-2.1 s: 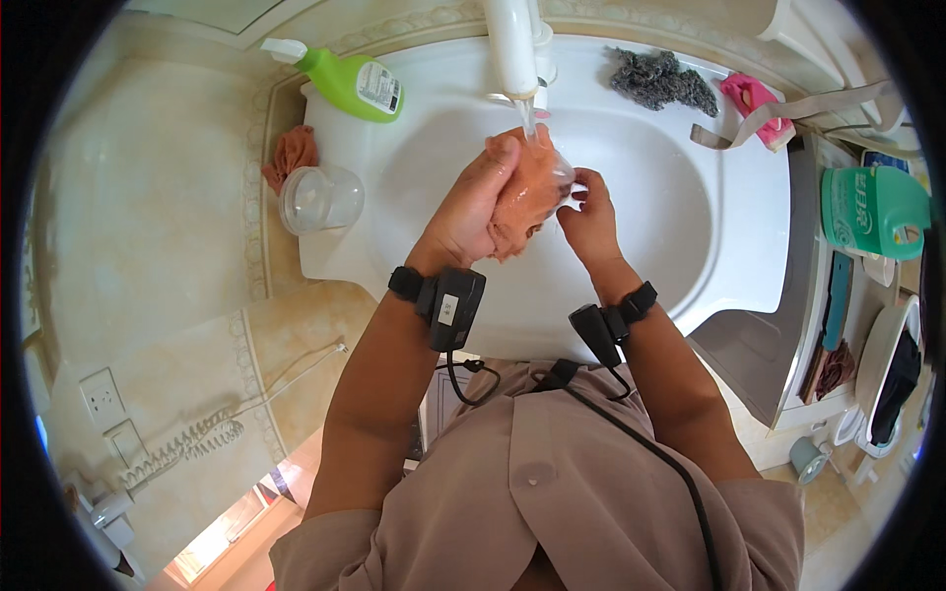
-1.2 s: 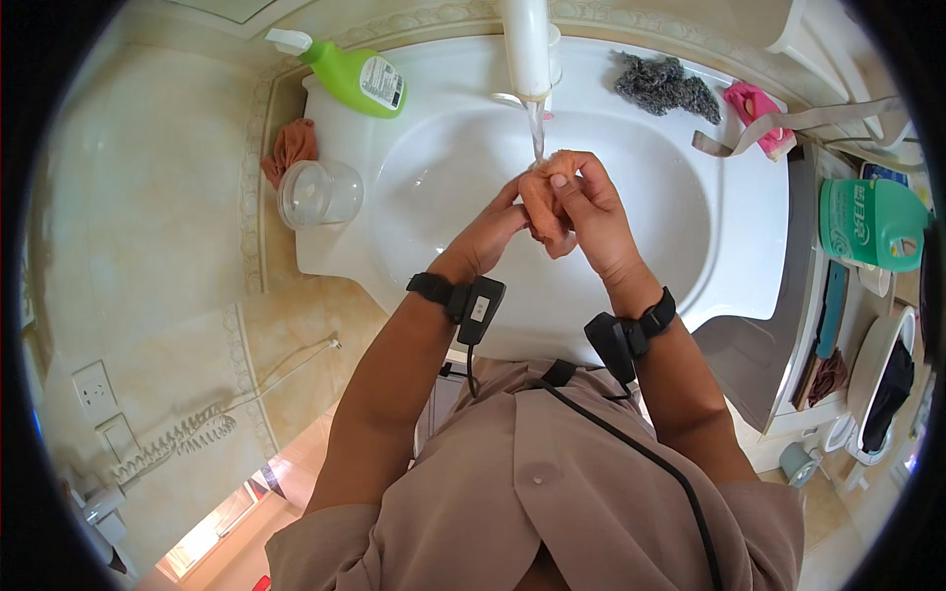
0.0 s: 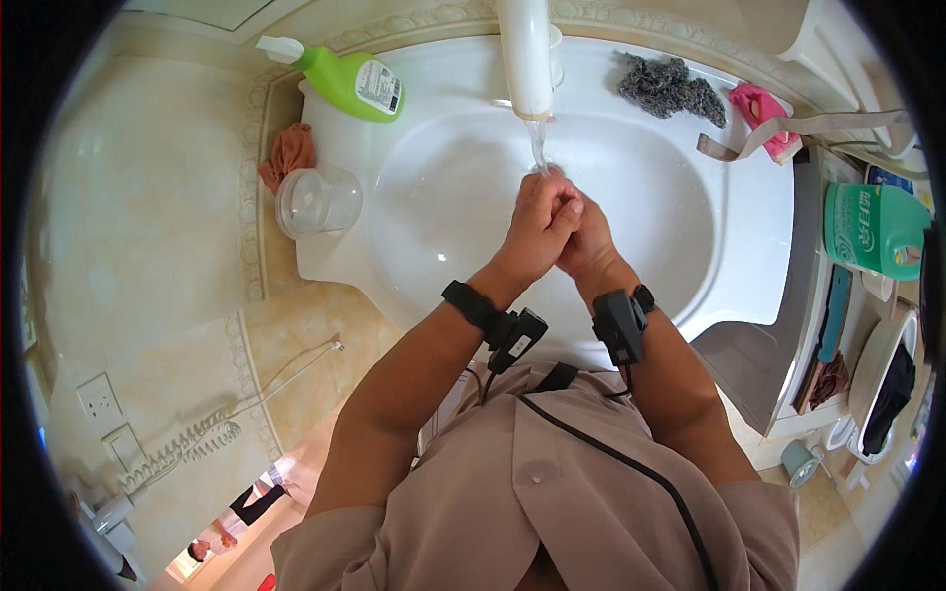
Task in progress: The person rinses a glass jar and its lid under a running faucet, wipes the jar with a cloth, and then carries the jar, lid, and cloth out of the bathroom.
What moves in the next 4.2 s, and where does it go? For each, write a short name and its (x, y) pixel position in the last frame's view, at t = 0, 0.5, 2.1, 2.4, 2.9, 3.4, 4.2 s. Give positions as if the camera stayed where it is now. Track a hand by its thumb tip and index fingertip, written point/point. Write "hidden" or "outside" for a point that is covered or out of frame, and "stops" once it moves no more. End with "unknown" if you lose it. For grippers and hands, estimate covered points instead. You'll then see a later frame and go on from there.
small wet orange cloth: (556, 180) hidden hidden (540, 202) (533, 198) (545, 201) (504, 196)
left hand: (565, 201)/(565, 189) (564, 188)/(552, 160) (551, 206)/(554, 156) (540, 193)/(540, 164) (492, 117)/(499, 120) (499, 212)/(555, 168) (492, 200)/(478, 184)
right hand: (553, 185)/(529, 182) (550, 177)/(519, 177) (542, 153)/(523, 161) (550, 165)/(534, 173) (547, 177)/(539, 182) (529, 223)/(534, 214) (497, 190)/(504, 174)

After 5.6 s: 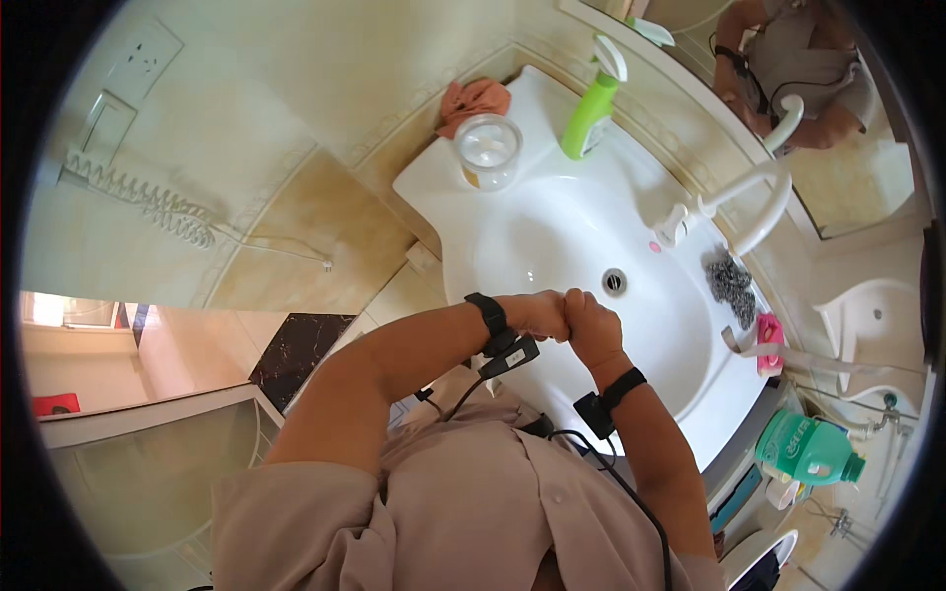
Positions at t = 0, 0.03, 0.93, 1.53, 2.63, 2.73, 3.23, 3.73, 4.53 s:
small wet orange cloth: hidden hidden (571, 306) (592, 327) (667, 267) (667, 268) (603, 321) (490, 352) (218, 465)
clear jar with yellow label: (488, 157) (488, 157) (488, 157) (489, 144) (616, 209) (614, 198) (580, 245) (430, 272) (202, 467)
clear round jar lid: (486, 142) (486, 142) (486, 142) (486, 135) (473, 231) (455, 234) (446, 278) (308, 341) (206, 478)
left hand: (562, 331)/(569, 318) (558, 332)/(563, 321) (537, 271)/(543, 240) (497, 175)/(490, 113) (497, 251)/(462, 194) (479, 242)/(446, 197) (442, 274)/(434, 244) (268, 375)/(287, 302) (207, 499)/(202, 477)
right hand: (568, 312)/(573, 300) (564, 309)/(569, 297) (586, 267)/(581, 292) (587, 329)/(584, 294) (618, 272)/(676, 165) (621, 268)/(700, 152) (583, 286)/(624, 221) (466, 320)/(470, 209) (217, 472)/(180, 427)

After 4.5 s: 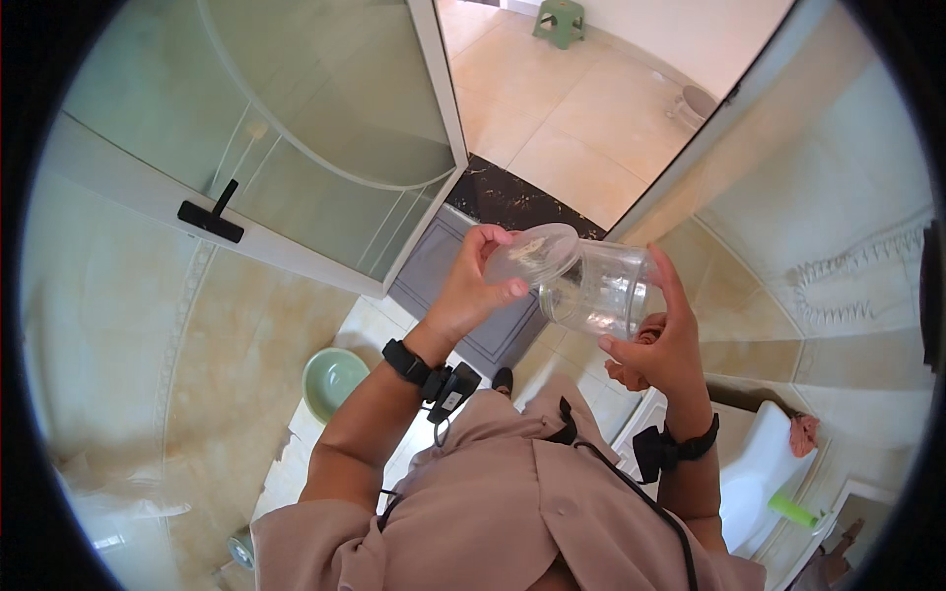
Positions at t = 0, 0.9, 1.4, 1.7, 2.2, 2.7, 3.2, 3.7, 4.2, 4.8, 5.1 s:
small wet orange cloth: (639, 355) (609, 181) (621, 263) (624, 293) (619, 292) (621, 179) (628, 132) (621, 69) (647, 68) (647, 72) (645, 60)
clear jar with yellow label: (597, 290) (547, 171) (648, 306) (608, 245) (607, 245) (605, 138) (622, 104) (622, 55) (653, 54) (652, 53) (645, 40)
clear round jar lid: (532, 257) (386, 278) (371, 376) (368, 323) (473, 208) (537, 99) (584, 63) (605, 37) (641, 31) (639, 30) (628, 19)
left hand: (526, 288)/(509, 229) (393, 311)/(381, 255) (384, 387)/(362, 362) (381, 333)/(360, 308) (467, 245)/(482, 174) (540, 127)/(542, 76) (581, 75)/(587, 52) (596, 33)/(615, 42) (618, 34)/(655, 26) (638, 35)/(657, 37) (629, 20)/(649, 25)
right hand: (614, 340)/(655, 252) (574, 209)/(578, 121) (643, 320)/(660, 270) (613, 270)/(646, 222) (612, 268)/(638, 221) (613, 152)/(642, 127) (628, 108)/(654, 105) (624, 54)/(649, 67) (664, 50)/(663, 68) (661, 49)/(671, 70) (661, 39)/(672, 60)

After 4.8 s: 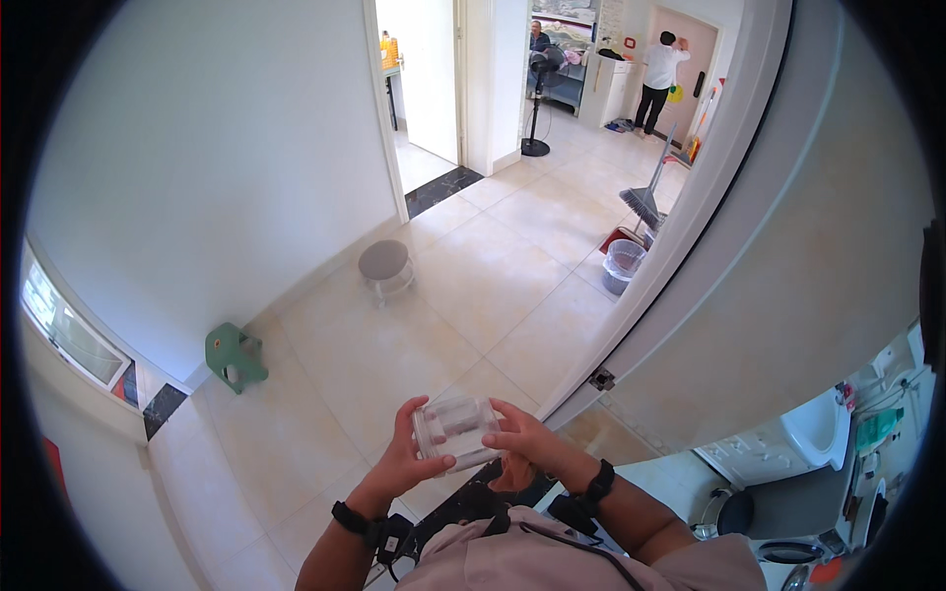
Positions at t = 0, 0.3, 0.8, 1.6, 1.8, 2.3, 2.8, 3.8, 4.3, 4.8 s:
small wet orange cloth: (513, 473) (504, 475) (475, 447) (526, 493) (574, 508) (611, 550) (710, 553) (836, 405) (834, 375) (841, 363)
clear jar with yellow label: (460, 431) (439, 436) (425, 459) (491, 448) (553, 452) (616, 498) (741, 520) (798, 403) (791, 378) (810, 373)
clear round jar lid: (423, 437) (399, 444) (390, 466) (451, 447) (512, 451) (587, 490) (720, 515) (787, 401) (784, 380) (802, 376)
left hand: (453, 462)/(426, 402) (422, 464)/(401, 403) (407, 487)/(394, 431) (476, 480)/(454, 410) (534, 487)/(528, 413) (593, 521)/(607, 457) (731, 532)/(737, 486) (795, 400)/(787, 390) (791, 376)/(780, 366) (810, 374)/(797, 358)
right hand: (484, 439)/(480, 407) (477, 439)/(471, 403) (479, 424)/(454, 431) (515, 479)/(536, 414) (561, 501)/(589, 423) (619, 541)/(648, 476) (735, 530)/(725, 516) (846, 396)/(843, 393) (840, 357)/(839, 366) (843, 343)/(846, 353)

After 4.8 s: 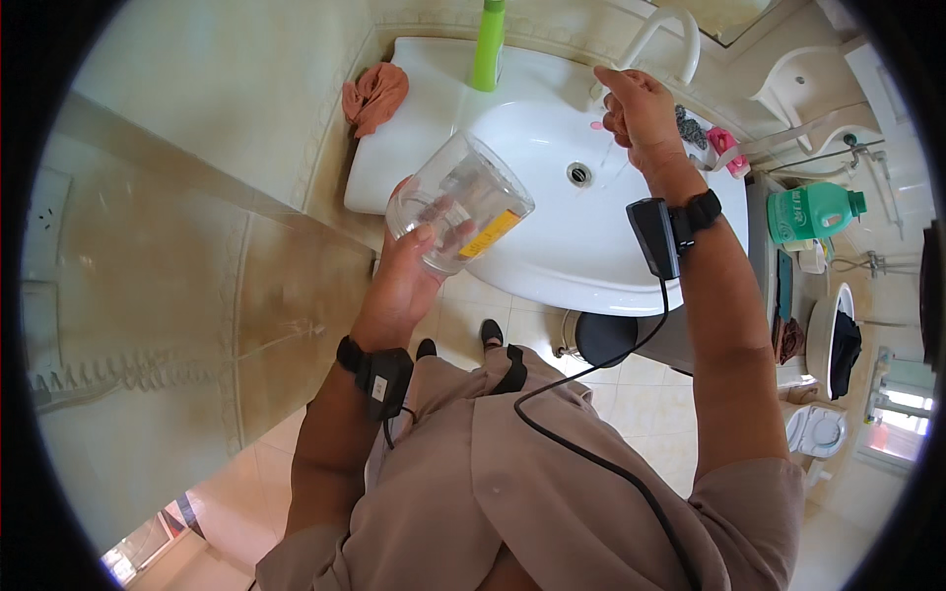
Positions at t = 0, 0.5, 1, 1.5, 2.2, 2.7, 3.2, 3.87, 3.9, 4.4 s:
small wet orange cloth: (615, 121) (610, 175) (655, 210) (714, 209) (647, 247) (586, 280) (331, 517) (219, 543) (215, 543) (182, 531)
clear jar with yellow label: (463, 202) (487, 185) (599, 145) (685, 125) (619, 207) (523, 235) (298, 512) (226, 554) (223, 554) (187, 539)
clear round jar lid: (423, 229) (448, 205) (549, 139) (514, 63) (532, 182) (389, 302) (300, 561) (233, 573) (229, 573) (191, 557)
left hand: (427, 226)/(418, 181) (470, 208)/(438, 157) (571, 178)/(552, 88) (558, 76)/(540, 30) (527, 217)/(535, 147) (438, 339)/(370, 251) (332, 563)/(267, 546) (247, 581)/(213, 557) (244, 580)/(209, 558) (208, 569)/(174, 538)
right hand: (599, 72)/(622, 93) (592, 156)/(579, 109) (641, 160)/(617, 106) (717, 160)/(679, 116) (626, 231)/(639, 182) (554, 277)/(549, 186) (327, 533)/(273, 475) (236, 563)/(205, 530) (234, 562)/(200, 531) (202, 552)/(165, 513)

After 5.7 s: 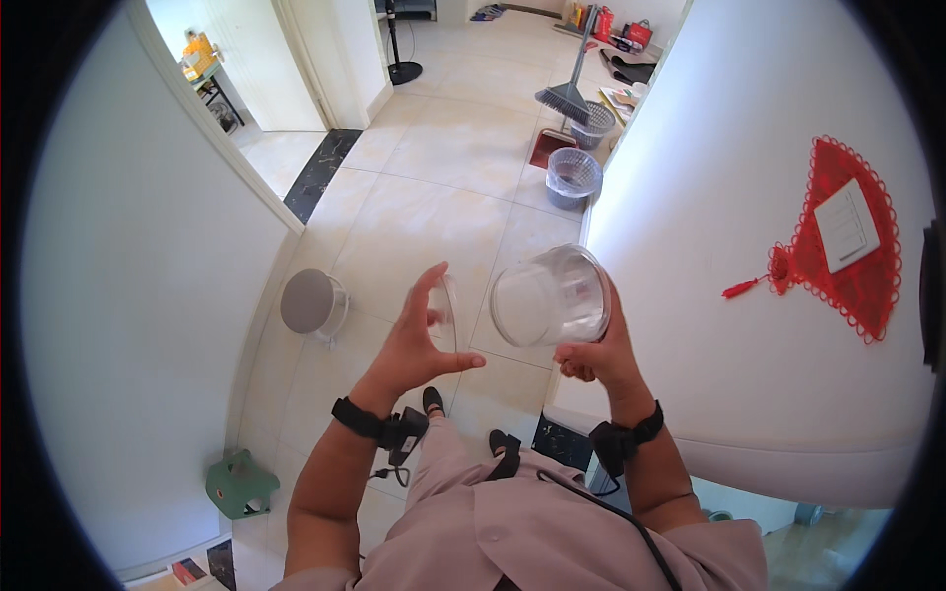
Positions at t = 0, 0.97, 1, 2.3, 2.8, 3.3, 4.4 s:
small wet orange cloth: (573, 363) (560, 281) (567, 279) (455, 199) (467, 172) (496, 115) (480, 62)
clear jar with yellow label: (551, 297) (552, 222) (558, 221) (457, 156) (468, 134) (496, 85) (483, 44)
clear round jar lid: (445, 313) (454, 199) (463, 197) (371, 165) (389, 126) (430, 76) (441, 31)
left hand: (481, 361)/(442, 264) (470, 247)/(455, 164) (476, 247)/(463, 161) (369, 202)/(373, 134) (396, 149)/(380, 109) (443, 93)/(420, 63) (437, 47)/(428, 24)
right hand: (560, 344)/(587, 266) (547, 245)/(579, 222) (558, 240)/(582, 224) (438, 180)/(488, 151) (453, 148)/(492, 130) (482, 95)/(515, 85) (471, 49)/(498, 44)

